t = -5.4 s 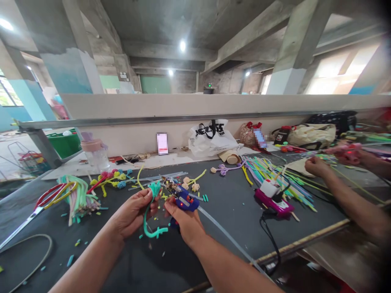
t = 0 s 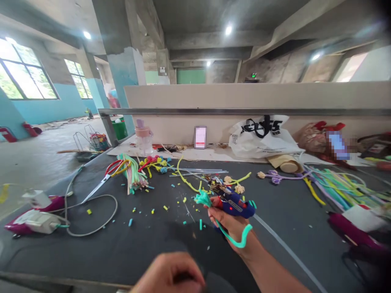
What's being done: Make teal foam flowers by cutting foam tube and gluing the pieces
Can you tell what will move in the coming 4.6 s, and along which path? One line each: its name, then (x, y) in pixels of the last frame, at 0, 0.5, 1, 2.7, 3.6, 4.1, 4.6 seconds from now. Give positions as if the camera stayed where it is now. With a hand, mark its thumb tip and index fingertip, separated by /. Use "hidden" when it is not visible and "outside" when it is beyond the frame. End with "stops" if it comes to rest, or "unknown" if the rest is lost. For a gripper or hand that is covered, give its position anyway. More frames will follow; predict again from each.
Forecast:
teal flower with curved stem: (217, 221) (224, 216) (231, 211) (215, 206) stops
blue hot glue gun: (232, 203) (239, 200) (245, 196) (230, 202) (228, 203) (228, 203) hidden
left hand: outside (144, 204)/(145, 206) (191, 206)/(195, 210) (205, 195)/(207, 198) (204, 194)/(205, 197) (202, 194)/(203, 198) (202, 193)/(201, 199)
right hand: (210, 207)/(210, 202) (219, 199)/(220, 199) (226, 196)/(226, 196) (216, 203)/(218, 200) (213, 203)/(216, 199) (214, 202)/(214, 198) unknown

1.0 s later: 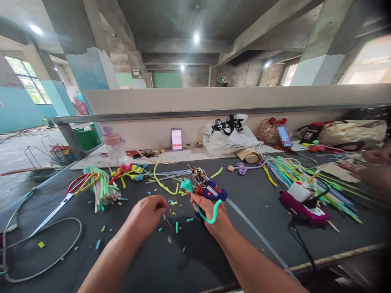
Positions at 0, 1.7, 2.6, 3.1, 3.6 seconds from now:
teal flower with curved stem: (199, 208) (185, 205) stops
blue hot glue gun: (210, 190) (199, 198) (198, 200) (198, 200) hidden
left hand: (163, 210)/(168, 213) (175, 197)/(178, 199) (174, 196)/(175, 199) (173, 196)/(174, 200) (173, 195)/(173, 201)
right hand: (193, 194)/(195, 194) (187, 202)/(189, 199) (185, 203)/(188, 198) (186, 201)/(186, 197) unknown

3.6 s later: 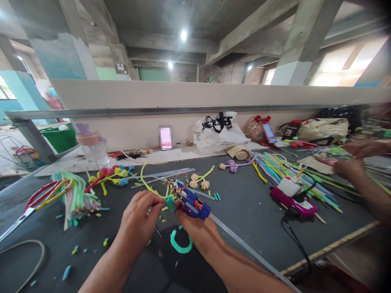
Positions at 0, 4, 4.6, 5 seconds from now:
teal flower with curved stem: (175, 213) (154, 205) stops
left hand: (162, 201)/(162, 208) (156, 192)/(156, 194) (155, 190)/(156, 192) (156, 191)/(156, 190)

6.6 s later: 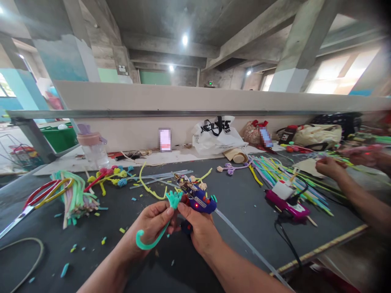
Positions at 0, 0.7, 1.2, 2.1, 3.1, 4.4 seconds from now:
teal flower with curved stem: (168, 221) (180, 217) (179, 216) (184, 219) (180, 222) (169, 234)
blue hot glue gun: (198, 201) (200, 196) (199, 194) (203, 191) (198, 194) (181, 201)
left hand: (175, 210)/(174, 225) (182, 226)/(183, 226) (176, 221)/(182, 214) (105, 204)/(101, 205) (130, 204)/(126, 200) unknown
right hand: (178, 203)/(176, 203) (183, 198)/(185, 193) (183, 197)/(186, 191) (187, 195)/(188, 190) (183, 198)/(184, 193) (164, 212)/(168, 206)

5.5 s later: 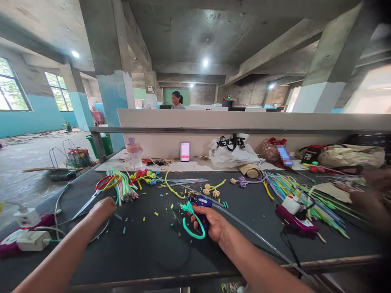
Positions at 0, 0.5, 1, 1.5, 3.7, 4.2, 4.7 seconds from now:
teal flower with curved stem: (197, 220) (184, 231) (161, 230) (165, 237) stops
blue hot glue gun: (199, 203) (196, 209) (192, 216) (197, 221) (196, 224) stops
scissors with red and yellow handles: (98, 192) (98, 192) (98, 192) (98, 192) (98, 192) (98, 192) (103, 184)
long teal foam tube: hidden hidden hidden hidden (151, 232) (143, 228) (116, 230)
left hand: (120, 202)/(118, 203) (181, 226)/(179, 229) (163, 219)/(157, 222) (135, 218)/(130, 223) (133, 242)/(134, 237) unknown

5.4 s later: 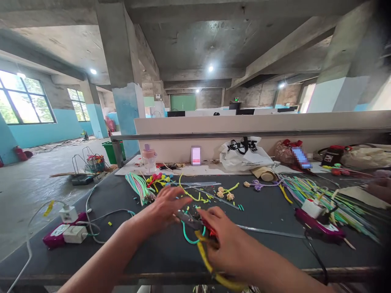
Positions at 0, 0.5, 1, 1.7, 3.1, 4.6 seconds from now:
scissors with red and yellow handles: (200, 227) hidden hidden (188, 271) hidden hidden
long teal foam tube: (153, 214) (157, 208) (146, 253) (146, 267) (143, 266) (141, 281)
left hand: (178, 211)/(185, 202) (160, 204)/(158, 199) (166, 228)/(164, 236) (169, 240)/(169, 243) (166, 236)/(162, 243) (168, 235)/(165, 243)

